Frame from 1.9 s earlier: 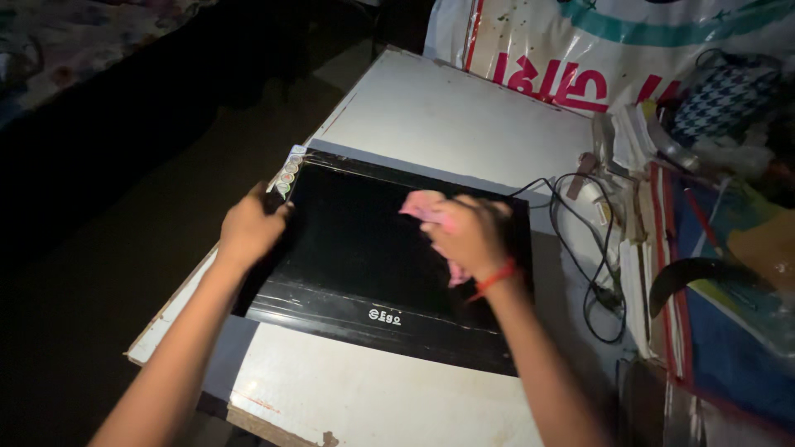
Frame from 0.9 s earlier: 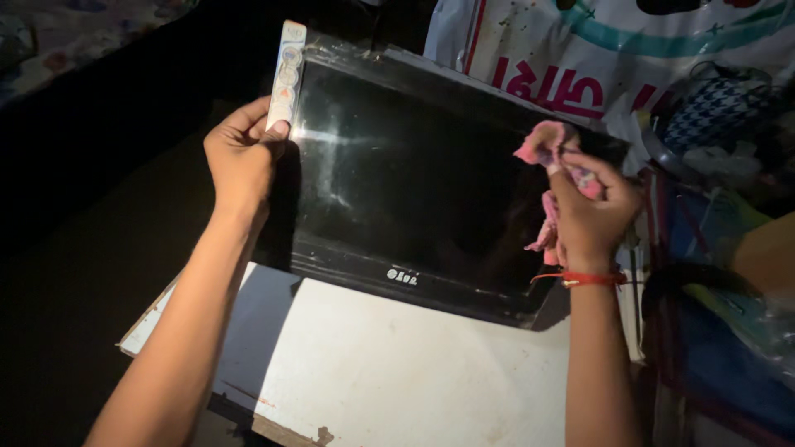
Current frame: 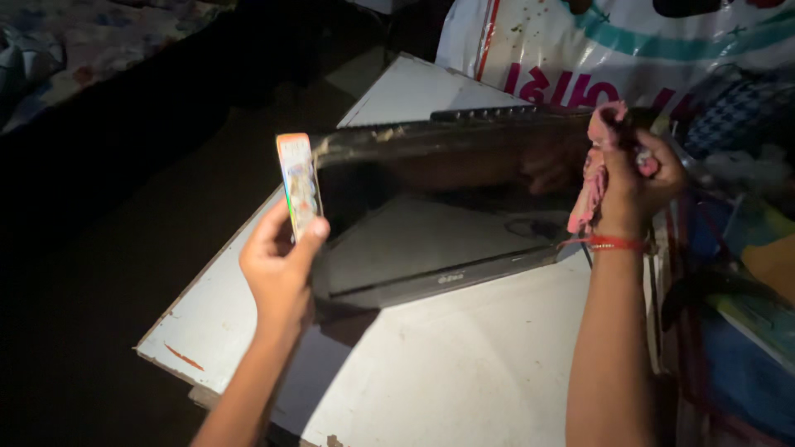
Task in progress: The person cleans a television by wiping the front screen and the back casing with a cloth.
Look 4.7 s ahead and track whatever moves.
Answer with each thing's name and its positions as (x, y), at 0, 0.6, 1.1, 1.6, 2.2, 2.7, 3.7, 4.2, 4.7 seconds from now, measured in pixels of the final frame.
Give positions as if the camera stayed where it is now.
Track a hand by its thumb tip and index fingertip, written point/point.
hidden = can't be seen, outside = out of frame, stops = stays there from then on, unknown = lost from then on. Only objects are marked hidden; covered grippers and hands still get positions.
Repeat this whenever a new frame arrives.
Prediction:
black flat-screen television: (453, 209) (457, 229) (484, 234) (502, 227) (501, 238) (513, 228) (494, 219) (476, 205) (450, 195)
pink patterned cloth: (604, 155) (601, 136) (568, 101) (518, 88) (613, 220) (616, 209) (623, 177) (574, 107) (566, 151)
left hand: (325, 223)/(302, 192) (364, 319)/(335, 275) (438, 397)/(428, 353) (546, 384)/(540, 372) (606, 397)/(651, 395) (433, 174)/(412, 147) (339, 95)/(351, 110) (329, 103)/(331, 131) (307, 95)/(309, 124)
right hand: (610, 136)/(621, 130) (590, 126)/(602, 129) (551, 127)/(563, 111) (558, 121)/(543, 104) (550, 254)/(557, 189) (567, 258)/(558, 182) (575, 234)/(563, 161) (564, 165)/(559, 90) (556, 174)/(574, 157)

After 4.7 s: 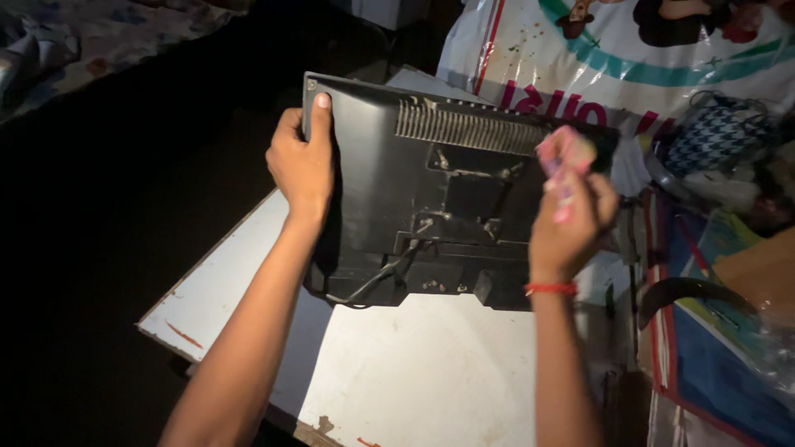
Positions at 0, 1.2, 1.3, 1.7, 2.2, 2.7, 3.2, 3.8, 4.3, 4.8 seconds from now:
pink patterned cloth: (564, 161) (613, 140) (608, 147) (576, 219) (560, 218) (587, 126) (519, 225) (567, 224) (586, 118) (495, 186)
right hand: (554, 183)/(572, 168) (604, 164)/(624, 145) (597, 169)/(615, 151) (565, 235)/(582, 224) (551, 234)/(575, 217) (586, 141)/(611, 118) (509, 241)/(518, 232) (566, 242)/(580, 232) (592, 137)/(607, 119) (487, 211)/(495, 197)

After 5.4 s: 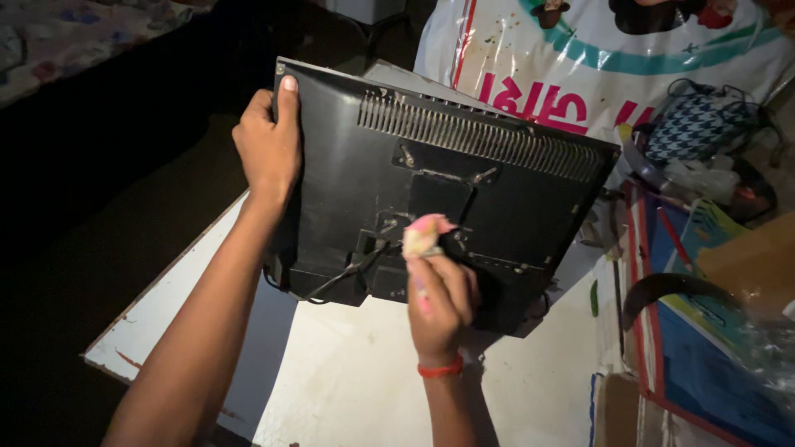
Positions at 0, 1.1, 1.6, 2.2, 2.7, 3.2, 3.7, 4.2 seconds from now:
pink patterned cloth: (426, 238) (365, 74) (306, 74) (412, 92) (465, 130) (368, 134) (350, 77) (396, 87)
right hand: (413, 263)/(412, 256) (353, 109)/(344, 84) (298, 121)/(284, 95) (421, 117)/(415, 94) (472, 100)/(471, 84) (381, 80)/(378, 65) (354, 77)/(344, 62) (404, 93)/(406, 76)

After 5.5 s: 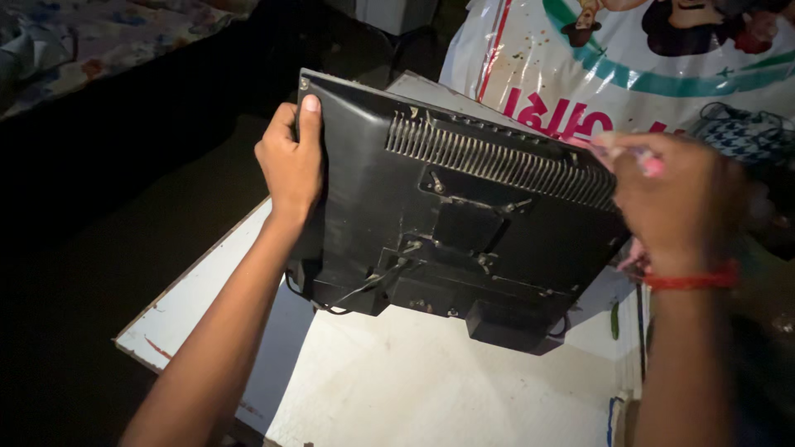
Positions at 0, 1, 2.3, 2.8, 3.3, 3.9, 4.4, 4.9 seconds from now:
pink patterned cloth: (625, 159) (380, 108) (442, 114) (587, 151) (627, 155) (530, 126) (377, 83) (330, 76)
left hand: (311, 100)/(314, 130) (314, 106)/(315, 132) (312, 103)/(315, 130) (310, 99)/(313, 130) (312, 99)/(317, 129) (308, 102)/(309, 134) (306, 105)/(313, 130) (317, 115)/(314, 117)
right hand: (627, 155)/(619, 148) (381, 104)/(373, 102) (431, 119)/(424, 117) (592, 167)/(594, 157) (634, 162)/(637, 156) (529, 115)/(528, 112) (362, 97)/(371, 97) (308, 114)/(313, 112)

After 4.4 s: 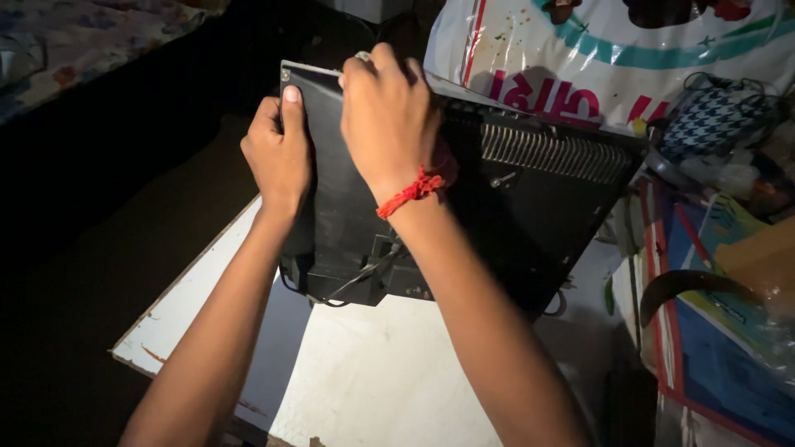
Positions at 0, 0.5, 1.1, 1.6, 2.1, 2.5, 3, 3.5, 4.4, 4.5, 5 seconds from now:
pink patterned cloth: (360, 65) (313, 60) (393, 66) (548, 108) (572, 112) (564, 136) (525, 214) (577, 151) (586, 162) (572, 183) (547, 229)
right hand: (346, 80)/(356, 80) (293, 100)/(298, 97) (394, 78)/(387, 78) (540, 92)/(533, 83) (572, 116)/(580, 98) (555, 157)/(560, 143) (513, 233)/(519, 223) (562, 173)/(570, 164) (572, 181)/(579, 176) (558, 201)/(564, 197) (531, 245)/(539, 239)

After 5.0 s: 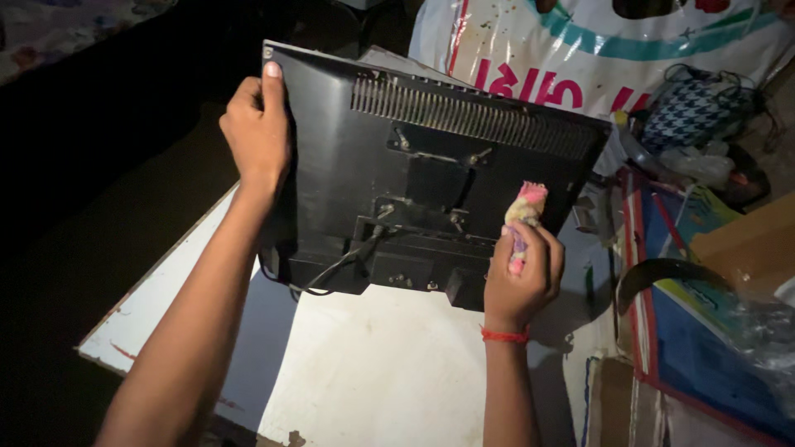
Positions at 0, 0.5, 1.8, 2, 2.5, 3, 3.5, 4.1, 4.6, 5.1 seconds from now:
pink patterned cloth: (524, 214) (577, 127) (533, 177) (554, 127) (556, 136) (514, 223) (455, 266) (511, 270) (459, 262) (474, 266)
left hand: (271, 67)/(280, 99) (272, 73)/(280, 110) stops
right hand: (509, 230)/(517, 224) (562, 141)/(605, 115) (518, 196)/(529, 190) (539, 143)/(554, 137) (539, 155)/(552, 149) (504, 239)/(512, 234) (468, 283)/(464, 280) (519, 289)/(507, 274) (462, 278)/(453, 271) (476, 284)/(469, 275)

